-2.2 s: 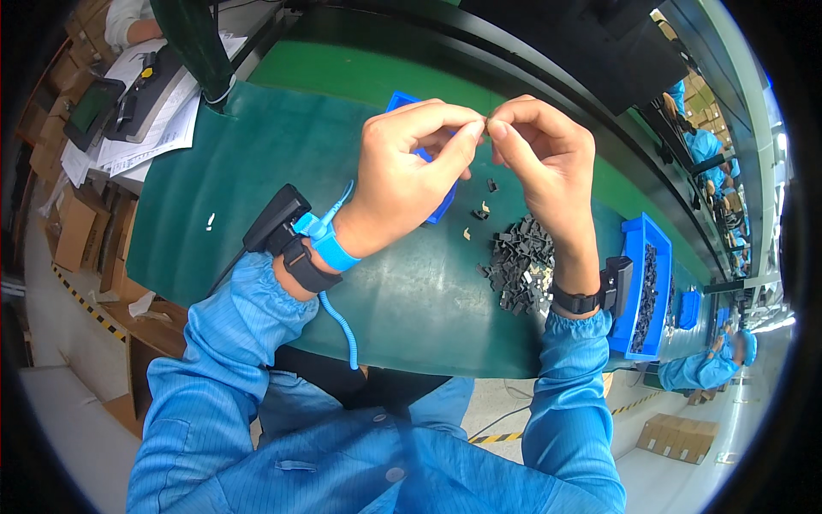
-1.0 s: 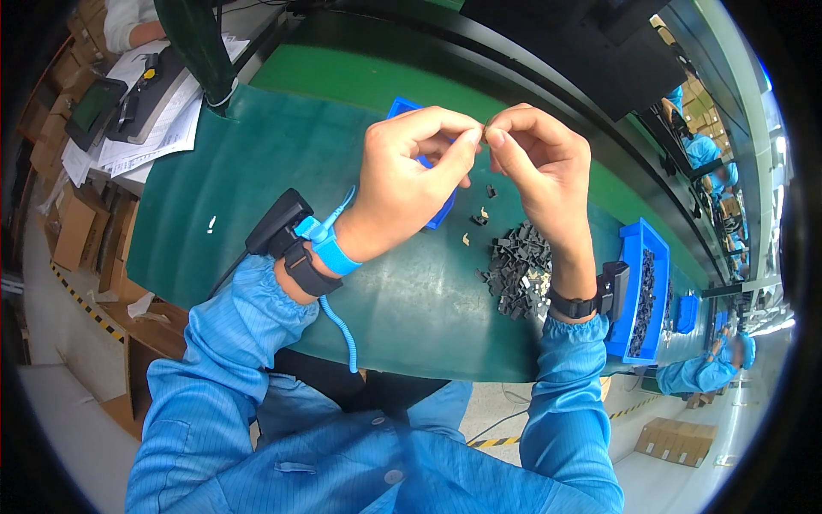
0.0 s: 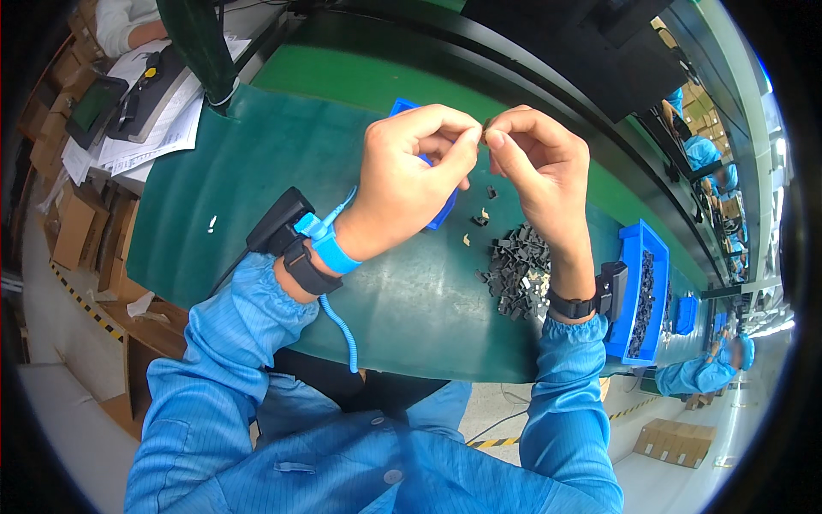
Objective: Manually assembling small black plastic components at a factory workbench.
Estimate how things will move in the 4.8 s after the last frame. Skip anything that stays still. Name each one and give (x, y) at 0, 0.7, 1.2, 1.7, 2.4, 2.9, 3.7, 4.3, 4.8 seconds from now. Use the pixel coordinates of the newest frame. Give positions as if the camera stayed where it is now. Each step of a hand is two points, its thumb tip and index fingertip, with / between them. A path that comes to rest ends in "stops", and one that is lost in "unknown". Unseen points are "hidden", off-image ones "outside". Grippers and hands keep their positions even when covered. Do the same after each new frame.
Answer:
black plastic part with gold contact: (483, 130) (491, 125) (483, 121) (478, 126) (468, 130) (466, 120) (473, 128) (551, 156) (539, 170)
small dark plastic housing: (479, 221) (479, 221) (479, 221) (479, 221) (479, 221) (479, 221) (479, 221) (479, 221) (496, 209)
left hand: (476, 138)/(479, 138) (413, 135)/(429, 127) (477, 124)/(480, 131) (470, 122)/(475, 131) (464, 125)/(467, 136) (456, 110)/(464, 129) (466, 133)/(466, 138) (464, 169)/(479, 153) (472, 228)/(483, 218)
right hand: (492, 138)/(490, 137) (500, 127)/(497, 127) (495, 131)/(502, 123) (483, 140)/(496, 128) (479, 153)/(483, 135) (495, 133)/(499, 115) (482, 142)/(488, 133) (553, 164)/(549, 162) (545, 178)/(539, 175)

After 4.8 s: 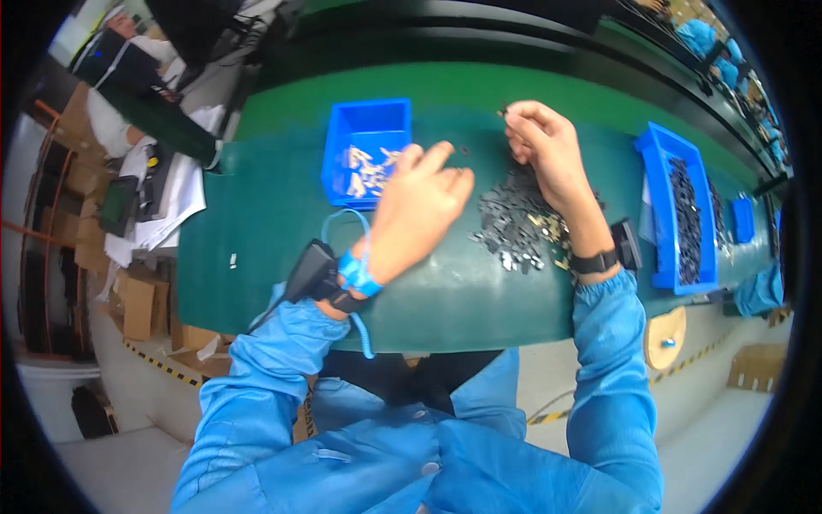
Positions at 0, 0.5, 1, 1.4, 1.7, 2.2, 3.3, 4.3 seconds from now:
black plastic part with gold contact: (503, 112) (501, 107) (466, 140) (463, 152) (467, 133) (463, 133) (475, 155) (468, 150)
small dark plastic housing: (453, 167) (462, 148) (446, 159) (451, 171) (452, 163) (456, 169) (447, 151) (452, 154)
left hand: (455, 194)/(463, 180) (452, 169)/(462, 150) (432, 158)/(443, 144) (434, 165)/(446, 156) (439, 168)/(446, 149) (442, 168)/(445, 150) (434, 157)/(434, 137) (442, 165)/(443, 144)
right hand: (512, 117)/(507, 117) (507, 134)/(505, 110) (478, 160)/(468, 143) (472, 172)/(464, 153) (469, 167)/(468, 137) (463, 179)/(466, 134) (480, 160)/(476, 159) (475, 157)/(471, 156)

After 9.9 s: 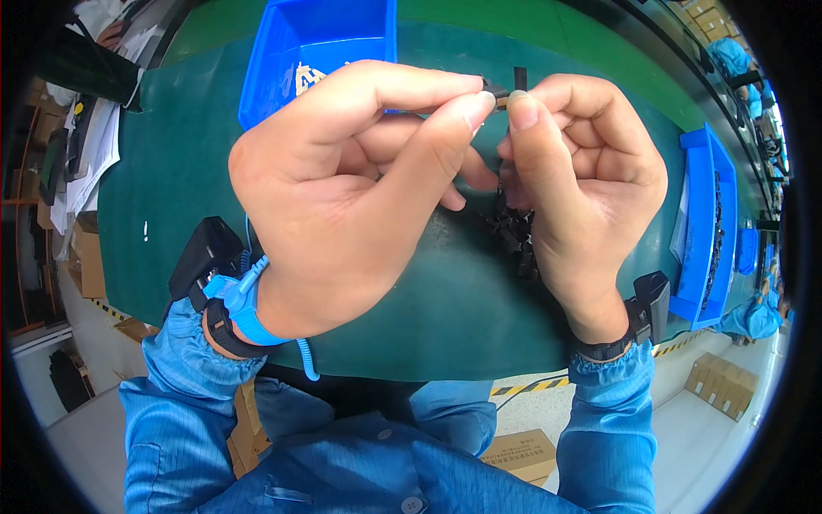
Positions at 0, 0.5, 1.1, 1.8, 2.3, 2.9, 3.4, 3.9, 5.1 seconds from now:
black plastic part with gold contact: (516, 90) (514, 92) (513, 93) (515, 99) (507, 108) (505, 119) (527, 132) (522, 126) (515, 134)
small dark plastic housing: hidden hidden (495, 93) (492, 100) (477, 117) (470, 125) (495, 131) (492, 123) (500, 142)
right hand: (523, 104)/(528, 96) (521, 103)/(527, 96) (520, 106)/(524, 99) (525, 113)/(528, 104) (509, 134)/(524, 110) (509, 140)/(521, 116) (548, 140)/(539, 117) (538, 138)/(534, 107) (557, 140)/(515, 121)

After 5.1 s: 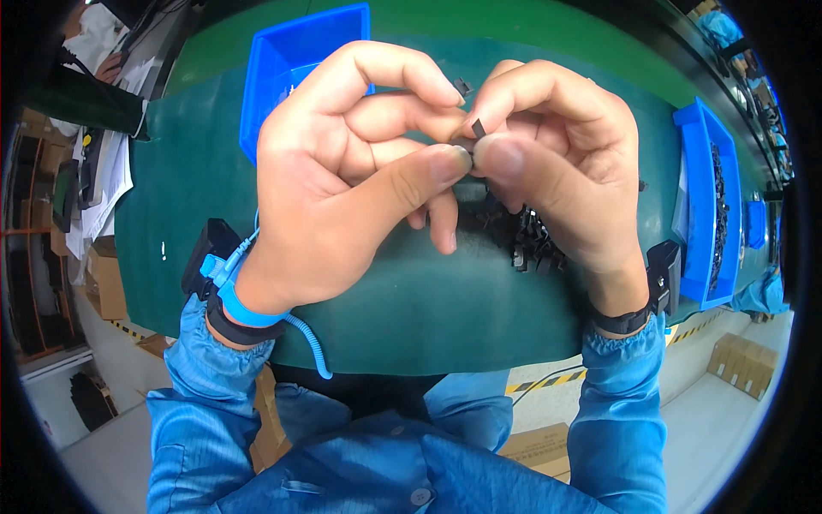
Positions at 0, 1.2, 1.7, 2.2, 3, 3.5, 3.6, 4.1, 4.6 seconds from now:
black plastic part with gold contact: (477, 136) (457, 122) (464, 119) (469, 114) (458, 105) (473, 135) (477, 140) (482, 168) (479, 193)
small dark plastic housing: (464, 145) (450, 135) (455, 131) (462, 125) (445, 114) (459, 144) (463, 148) (464, 161) (463, 183)
left hand: (454, 152)/(431, 92) (430, 134)/(441, 86) (434, 123)/(413, 95) (440, 135)/(406, 118) (416, 128)/(385, 120) (402, 148)/(411, 145) (400, 148)/(398, 161) (410, 164)/(392, 178) (424, 195)/(385, 199)
right hand: (511, 137)/(474, 124) (489, 134)/(470, 113) (491, 121)/(479, 108) (480, 131)/(486, 108) (482, 137)/(484, 86) (482, 153)/(488, 91) (485, 159)/(491, 99) (480, 193)/(501, 143) (477, 238)/(480, 159)

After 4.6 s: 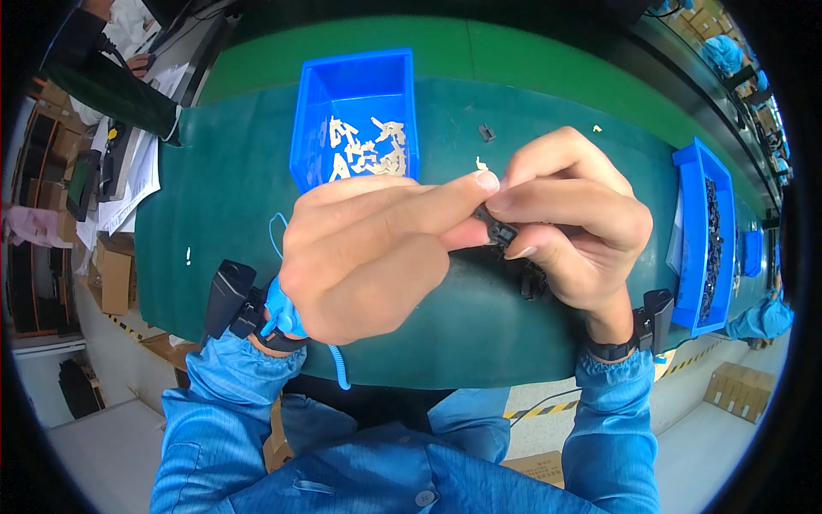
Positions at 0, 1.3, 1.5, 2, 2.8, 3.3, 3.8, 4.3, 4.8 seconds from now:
black plastic part with gold contact: (502, 231) (488, 181) (485, 184) (482, 175) (481, 173) (487, 175) (480, 168) (449, 167) (509, 176)
small dark plastic housing: (491, 222) (478, 183) (475, 187) (476, 177) (472, 173) (477, 176) (471, 170) hidden hidden
left hand: (456, 229)/(433, 232) (450, 175)/(494, 182) (448, 173)/(499, 190) (457, 179)/(470, 165) (463, 192)/(451, 161) (453, 166)/(465, 167) (446, 154)/(462, 166) (440, 174)/(445, 165) (483, 193)/(487, 159)
right hand: (500, 266)/(504, 204) (478, 205)/(491, 149) (473, 208)/(486, 152) (477, 196)/(477, 140) (482, 190)/(477, 145) (481, 185)/(483, 154) (481, 179)/(475, 155) (468, 178)/(466, 161) (534, 192)/(539, 184)

